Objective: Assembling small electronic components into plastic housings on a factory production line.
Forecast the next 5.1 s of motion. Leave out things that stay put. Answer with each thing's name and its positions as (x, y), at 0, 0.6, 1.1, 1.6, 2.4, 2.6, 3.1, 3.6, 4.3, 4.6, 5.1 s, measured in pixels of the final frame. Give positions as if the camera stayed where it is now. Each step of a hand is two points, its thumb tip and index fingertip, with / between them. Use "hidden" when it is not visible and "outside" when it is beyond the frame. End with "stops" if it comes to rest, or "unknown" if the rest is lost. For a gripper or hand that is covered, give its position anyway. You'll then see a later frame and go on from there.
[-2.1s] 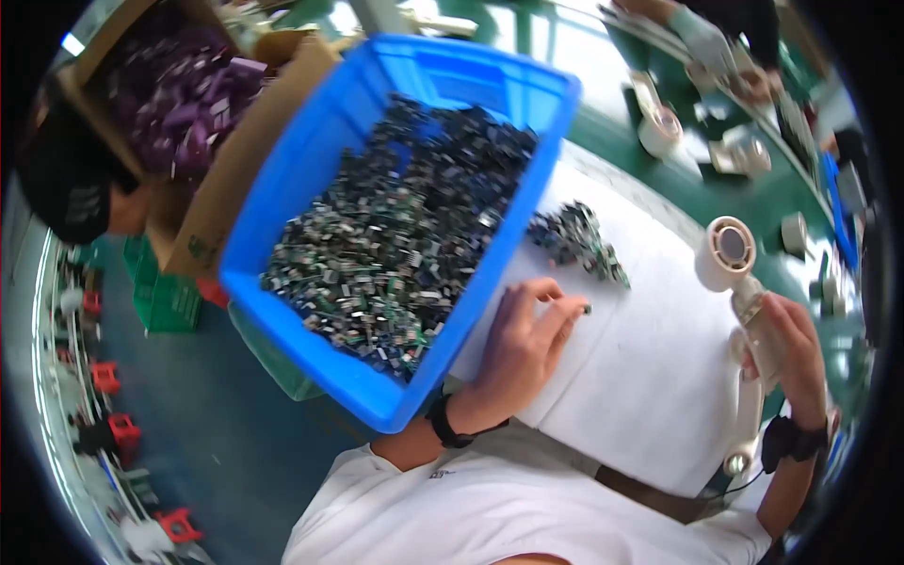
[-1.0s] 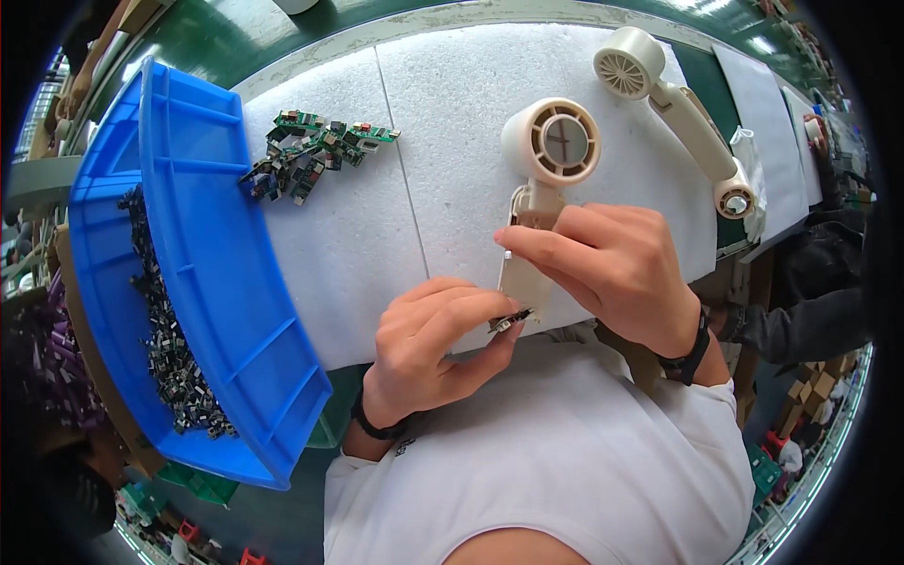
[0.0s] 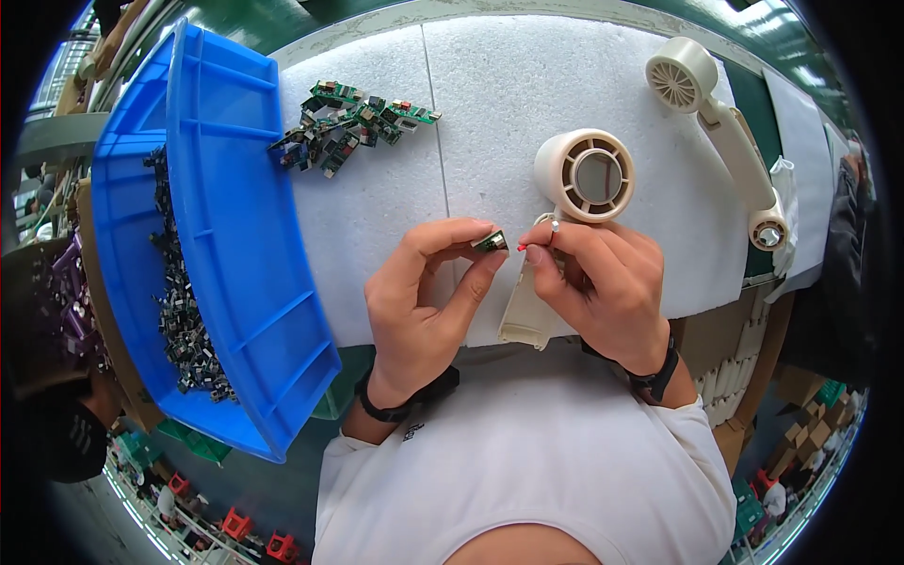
cream handheld fan housing: (558, 233) (560, 239) (569, 243) (573, 249) (565, 241) (568, 240) (564, 240) (562, 239) (569, 260) (565, 246) (565, 247)
small green circuit board: (489, 243) (504, 249) (523, 270) (532, 279) (523, 264) (532, 263) (535, 259) (528, 256) (533, 281) (534, 268) (536, 267)
left hand: (489, 262)/(482, 210) (489, 265)/(498, 223) (500, 286)/(521, 250) (506, 298)/(532, 265) (503, 286)/(522, 244) (503, 283)/(527, 247) (505, 278)/(525, 243) (502, 272)/(521, 240) (500, 298)/(528, 269) (508, 285)/(532, 253) (512, 280)/(532, 249)
right hand: (537, 245)/(536, 237) (540, 253)/(549, 249) (549, 272)/(560, 261) (552, 284)/(561, 264) (556, 270)/(564, 248) (557, 267)/(561, 237) (560, 265)/(559, 246) (554, 260)/(555, 245) (553, 287)/(557, 267) (549, 272)/(553, 254) (559, 263)/(558, 250)

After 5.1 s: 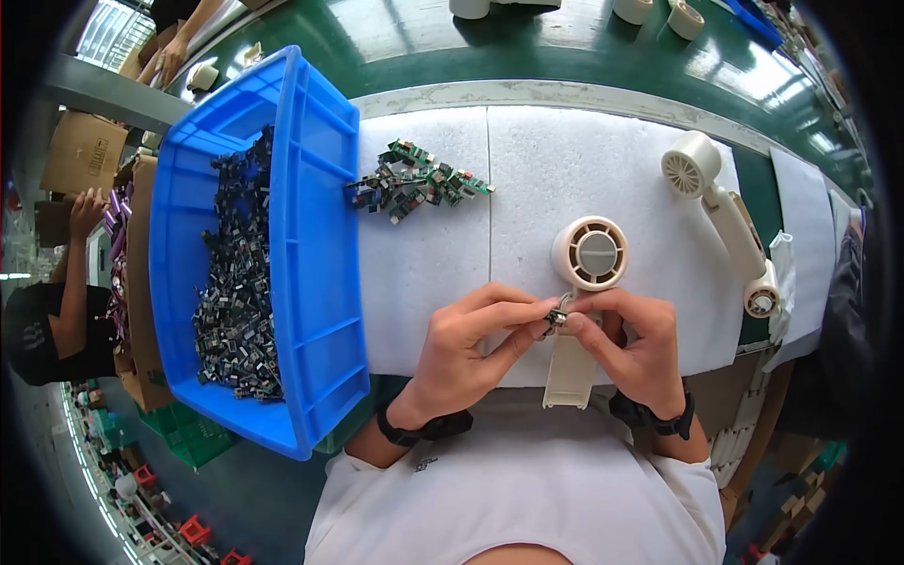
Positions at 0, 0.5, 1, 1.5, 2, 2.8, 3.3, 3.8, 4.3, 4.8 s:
cream handheld fan housing: (581, 304) (582, 289) (560, 303) (572, 12) (514, 3) stops
cream handheld fan housing: hidden hidden outside outside outside (630, 243) (616, 271) (610, 268) (573, 296) (577, 300)
small green circuit board: (555, 318) (550, 296) (524, 318) hidden hidden hidden hidden hidden hidden hidden
small green circuit board: hidden hidden hidden hidden (413, 211) (421, 253) (492, 310) (517, 344) (543, 378) (531, 356)
left hand: (533, 329)/(553, 302) (528, 313)/(545, 283) (453, 260)/(420, 213) (468, 261)/(432, 215) (455, 247)/(430, 213) (432, 264)/(415, 240) (492, 313)/(497, 298) (547, 363)/(569, 350) (535, 381)/(550, 366) (529, 367)/(538, 347)
right hand: (575, 316)/(575, 305) (572, 306)/(565, 287) (588, 294)/(549, 235) (601, 14)/(610, 13) outside (697, 151)/(635, 133) (653, 261)/(684, 198) (594, 304)/(584, 284) (550, 328)/(555, 315) (540, 320)/(555, 311)

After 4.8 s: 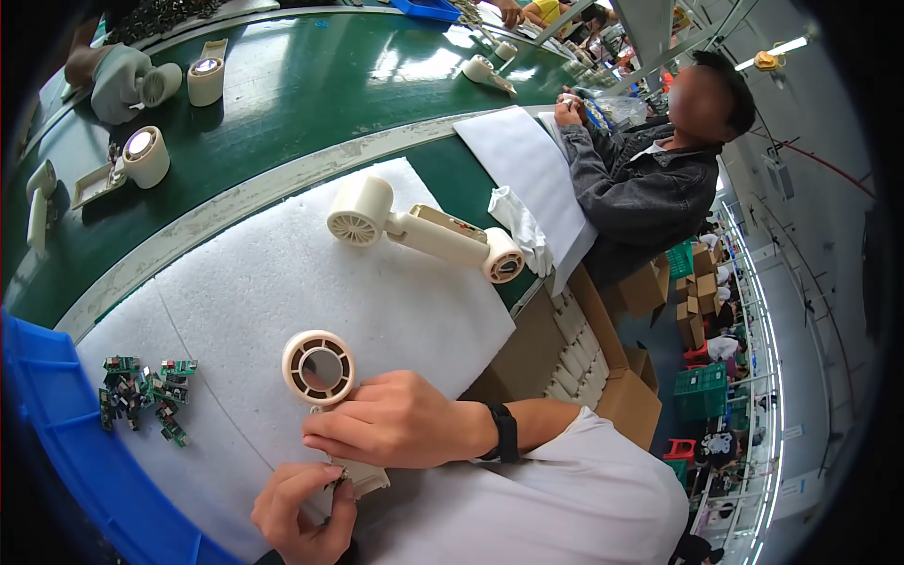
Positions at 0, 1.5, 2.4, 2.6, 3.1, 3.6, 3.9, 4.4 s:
cream handheld fan housing: (332, 410) (338, 400) (348, 418) (348, 415) (339, 408) (350, 403) (352, 401) (340, 408)
small green circuit board: (336, 477) (299, 430) (340, 447) (343, 443) (324, 432) stops
left hand: (345, 483)/(333, 471) (301, 448)/(273, 420) (333, 467)/(324, 436) (337, 467)/(329, 437) (318, 457)/(313, 429) (321, 452)/(316, 424) stops
right hand: (319, 445)/(323, 430) (327, 423)/(324, 416) (351, 449)/(347, 431) (356, 449)/(351, 427) (364, 444)/(356, 425) (393, 439)/(388, 435) (394, 406)/(393, 406) (363, 430)/(349, 428)

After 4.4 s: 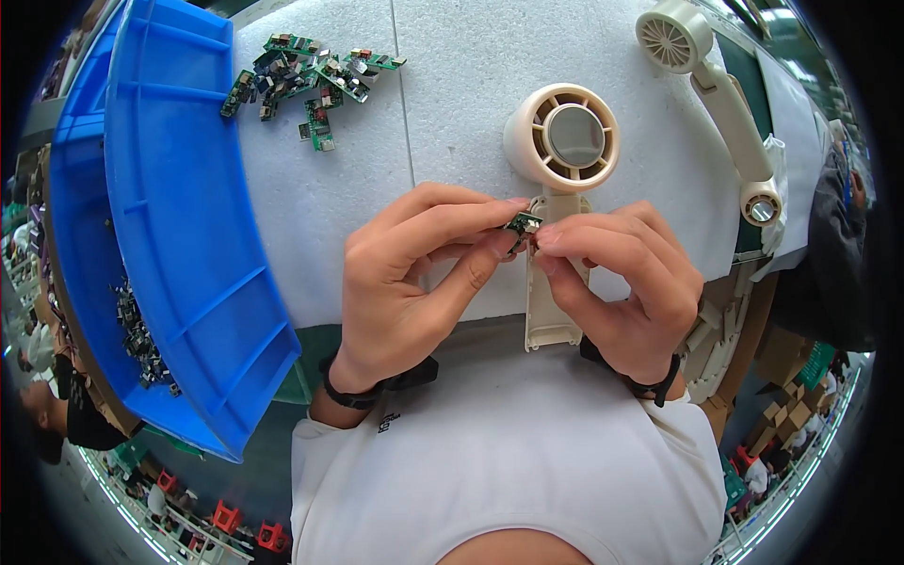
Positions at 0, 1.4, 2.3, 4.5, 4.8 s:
cream handheld fan housing: (561, 208) (563, 226) (560, 214) hidden hidden
small green circuit board: (523, 223) (536, 256) (517, 229) hidden hidden
small green circuit board: hidden hidden hidden (545, 323) (525, 312)
left hand: (496, 246)/(514, 203) (498, 276)/(532, 239) (368, 190)/(352, 156) (497, 318)/(536, 298) (489, 315)/(524, 291)
right hand: (556, 254)/(557, 237) (556, 257)/(608, 225) (579, 196)/(508, 91) (542, 250)/(542, 202) (537, 215)/(532, 189)

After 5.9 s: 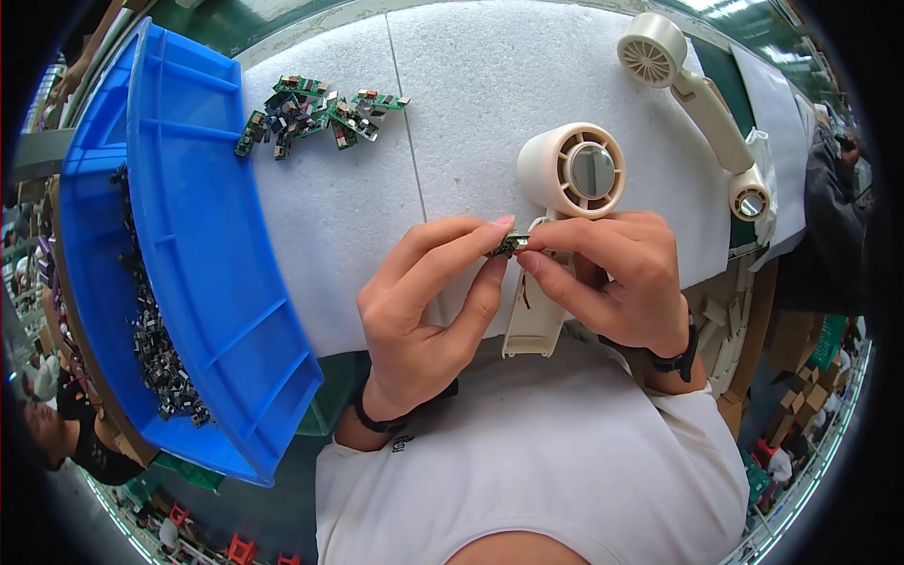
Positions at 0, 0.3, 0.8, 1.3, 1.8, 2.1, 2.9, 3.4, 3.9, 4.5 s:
cream handheld fan housing: (557, 233) (564, 232) (573, 235) (577, 228) (562, 223) (562, 228) stops
small green circuit board: (510, 246) (518, 250) (526, 269) (532, 267) (527, 256) (527, 260) (515, 240) (521, 241) (532, 261) (538, 276)
left hand: (487, 267)/(498, 226) (493, 269)/(507, 233) (497, 294)/(517, 256) (507, 296)/(526, 252) (502, 284)/(519, 245) (495, 284)/(515, 242) (496, 268)/(508, 222) (498, 271)/(513, 223) (497, 275)/(522, 241) (497, 297)/(531, 263)
right hand: (535, 261)/(536, 248) (536, 268)/(541, 252) (544, 284)/(550, 261) (541, 288)/(553, 263) (525, 283)/(543, 253) (543, 290)/(556, 255) (535, 284)/(540, 270) (551, 270)/(557, 263) (560, 266)/(566, 253) (547, 281)/(556, 259)

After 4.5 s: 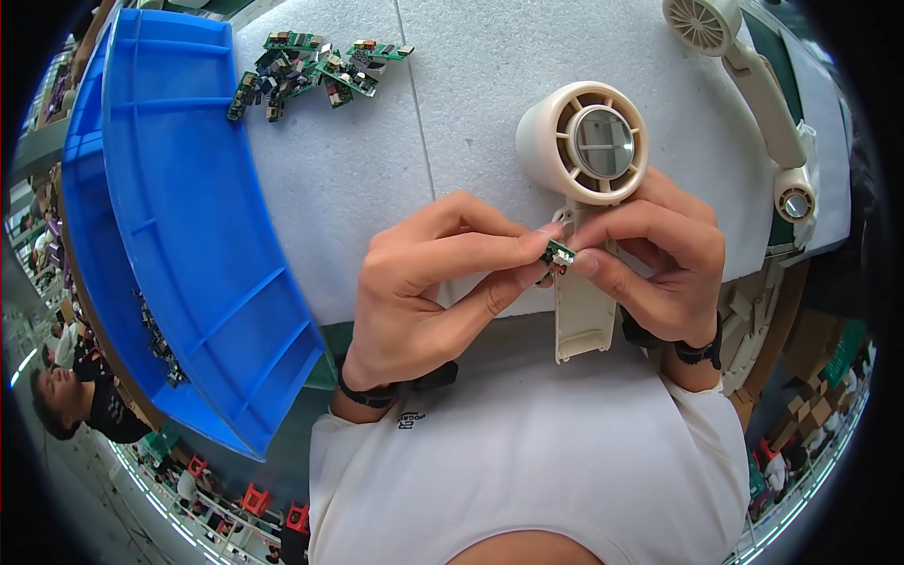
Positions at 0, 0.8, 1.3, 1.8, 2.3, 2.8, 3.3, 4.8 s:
cream handheld fan housing: (585, 219) (584, 214) (568, 192) (556, 179) (599, 129) hidden hidden hidden
small green circuit board: (558, 256) (532, 223) (530, 193) (536, 181) (555, 145) hidden hidden hidden
small green circuit board: hidden hidden hidden hidden hidden (375, 87) (394, 128) (402, 140)
left hand: (511, 274)/(550, 241) (513, 256)/(525, 202) (515, 232)/(512, 180) (514, 216)/(511, 167) (431, 147)/(346, 79) (434, 132)/(381, 75) (422, 150)/(391, 139) (426, 143)/(377, 130)
right hand: (568, 263)/(580, 240) (578, 228)/(593, 181) (572, 200)/(561, 161) (577, 184)/(557, 147) (649, 264)/(625, 227) unknown

